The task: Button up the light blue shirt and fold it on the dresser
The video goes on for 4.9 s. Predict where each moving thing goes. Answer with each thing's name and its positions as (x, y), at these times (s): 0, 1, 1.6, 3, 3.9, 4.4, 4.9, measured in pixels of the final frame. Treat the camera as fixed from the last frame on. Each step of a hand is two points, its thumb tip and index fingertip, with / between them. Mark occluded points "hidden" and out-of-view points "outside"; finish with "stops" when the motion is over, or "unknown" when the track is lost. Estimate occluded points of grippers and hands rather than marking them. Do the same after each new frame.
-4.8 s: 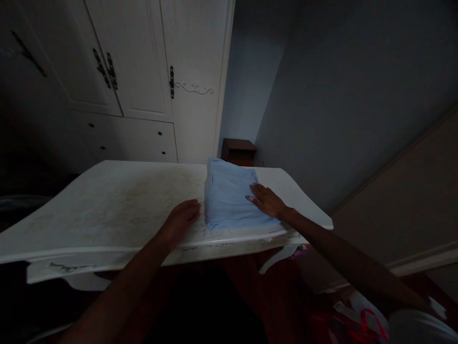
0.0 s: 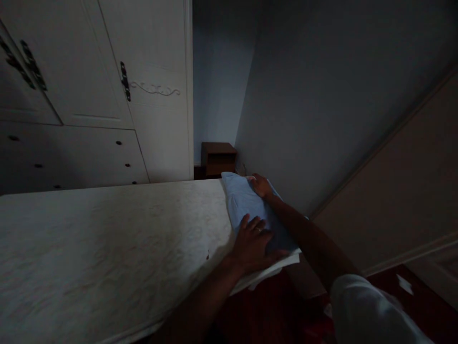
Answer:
light blue shirt: (255, 210) (258, 217) (263, 223) stops
left hand: (284, 254)/(275, 235) (271, 277)/(266, 250) outside (151, 278)/(162, 273) (147, 274)/(153, 269) (141, 272)/(148, 269) (133, 267)/(138, 263)
right hand: (250, 177)/(250, 176) (279, 225)/(276, 211) (212, 258)/(211, 269) (169, 255)/(167, 267) (154, 263)/(151, 262) (155, 267)/(145, 266) (152, 282)/(144, 274)

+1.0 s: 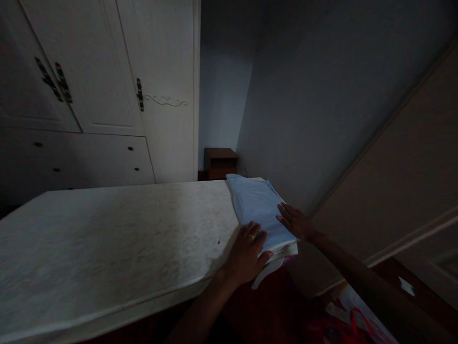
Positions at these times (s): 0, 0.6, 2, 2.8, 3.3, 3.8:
left hand: (272, 254)/(267, 234) outside/(206, 323) (179, 250)/(185, 249) (175, 247)/(177, 247) (170, 246)/(173, 246) (163, 243)/(165, 243)
right hand: (279, 218)/(276, 207) (225, 235)/(224, 246) (193, 231)/(191, 241) (183, 236)/(178, 238) (184, 238)/(176, 239) (183, 249)/(174, 245)

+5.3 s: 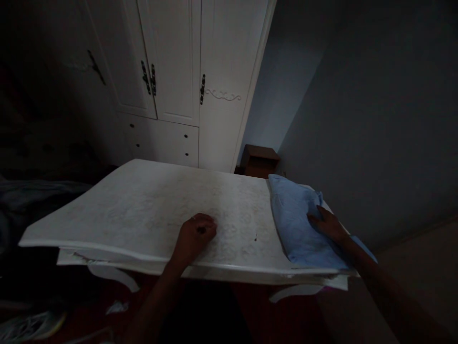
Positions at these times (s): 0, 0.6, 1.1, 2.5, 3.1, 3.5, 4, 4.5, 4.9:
light blue shirt: (304, 224) (254, 223) (209, 222) (187, 183) (195, 235) (191, 238) (188, 228) (197, 226) (189, 228)
left hand: (214, 227)/(216, 231) (209, 217)/(209, 225) (177, 226)/(165, 196) (67, 52)/(73, 59) (114, 157)/(104, 159) (154, 198)/(146, 179) (100, 174)/(113, 167) (77, 154)/(76, 149) (170, 202)/(173, 196)
right hand: (307, 214)/(313, 207) (261, 211)/(267, 198) (219, 198)/(223, 188) (241, 177)/(241, 177) (243, 191)/(244, 193) (201, 211)/(198, 190) (225, 158)/(222, 158) (239, 166)/(233, 157) (187, 202)/(175, 202)

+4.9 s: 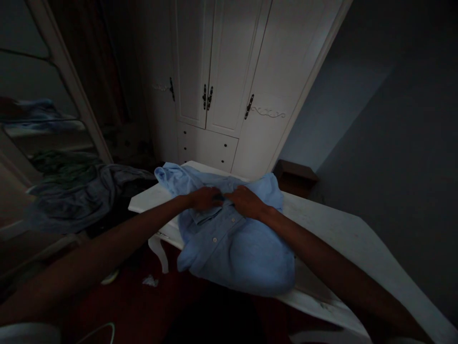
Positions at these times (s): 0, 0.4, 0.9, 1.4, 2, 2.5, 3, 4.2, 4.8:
left hand: (222, 201)/(222, 196) (209, 196)/(210, 188) (214, 187)/(211, 186) (210, 255)/(206, 245) (226, 263)/(231, 256) (226, 249)/(225, 236) (220, 246)/(225, 242) (214, 237)/(213, 234) (227, 244)/(227, 226)
right hand: (236, 204)/(225, 202) (321, 193)/(313, 192) (281, 229)/(267, 223) (230, 244)/(223, 240) (227, 250)/(227, 257) (228, 246)/(227, 246) (225, 246)/(218, 240) (236, 234)/(235, 232) (250, 239)/(240, 238)

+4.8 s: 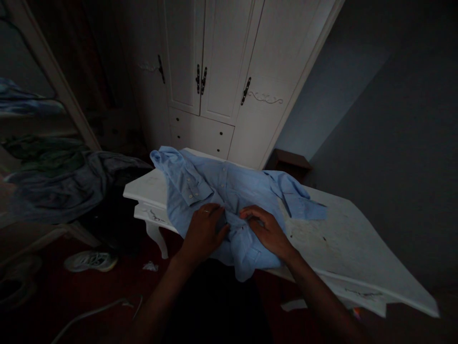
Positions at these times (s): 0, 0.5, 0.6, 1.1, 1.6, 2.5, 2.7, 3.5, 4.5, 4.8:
left hand: (227, 226)/(226, 210) (230, 216)/(230, 208) (232, 214)/(230, 207) (230, 205)/(231, 206) (233, 200)/(230, 205) (231, 206)/(229, 205) (233, 204)/(231, 206) (233, 203)/(233, 207) (232, 206)/(232, 209) (231, 207)/(232, 210)
right hand: (250, 220)/(240, 219) (230, 215)/(227, 209) (234, 213)/(228, 207) (232, 203)/(224, 201) (234, 201)/(227, 200) (233, 204)/(229, 202) stops

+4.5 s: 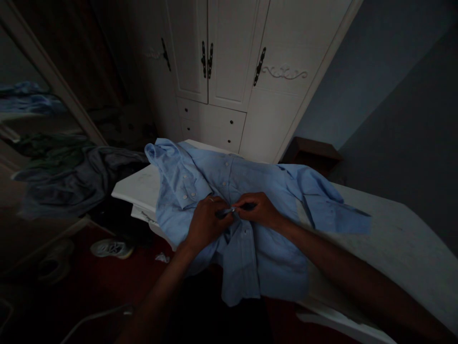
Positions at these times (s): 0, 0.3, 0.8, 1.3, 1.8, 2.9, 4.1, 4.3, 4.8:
left hand: (233, 212)/(233, 216) (232, 213)/(233, 217) (234, 213)/(234, 214) (234, 213)/(234, 215) (224, 211)/(220, 221) (231, 207)/(230, 197) (223, 199)/(223, 197) (225, 195)/(224, 185) (225, 191)/(224, 181)
right hand: (234, 210)/(231, 210) (235, 209)/(231, 209) (234, 207)/(231, 209) (234, 210)/(232, 211) (248, 215)/(250, 218) (233, 200)/(231, 200) (250, 205)/(252, 208) (250, 208)/(246, 209) (224, 193)/(225, 185)

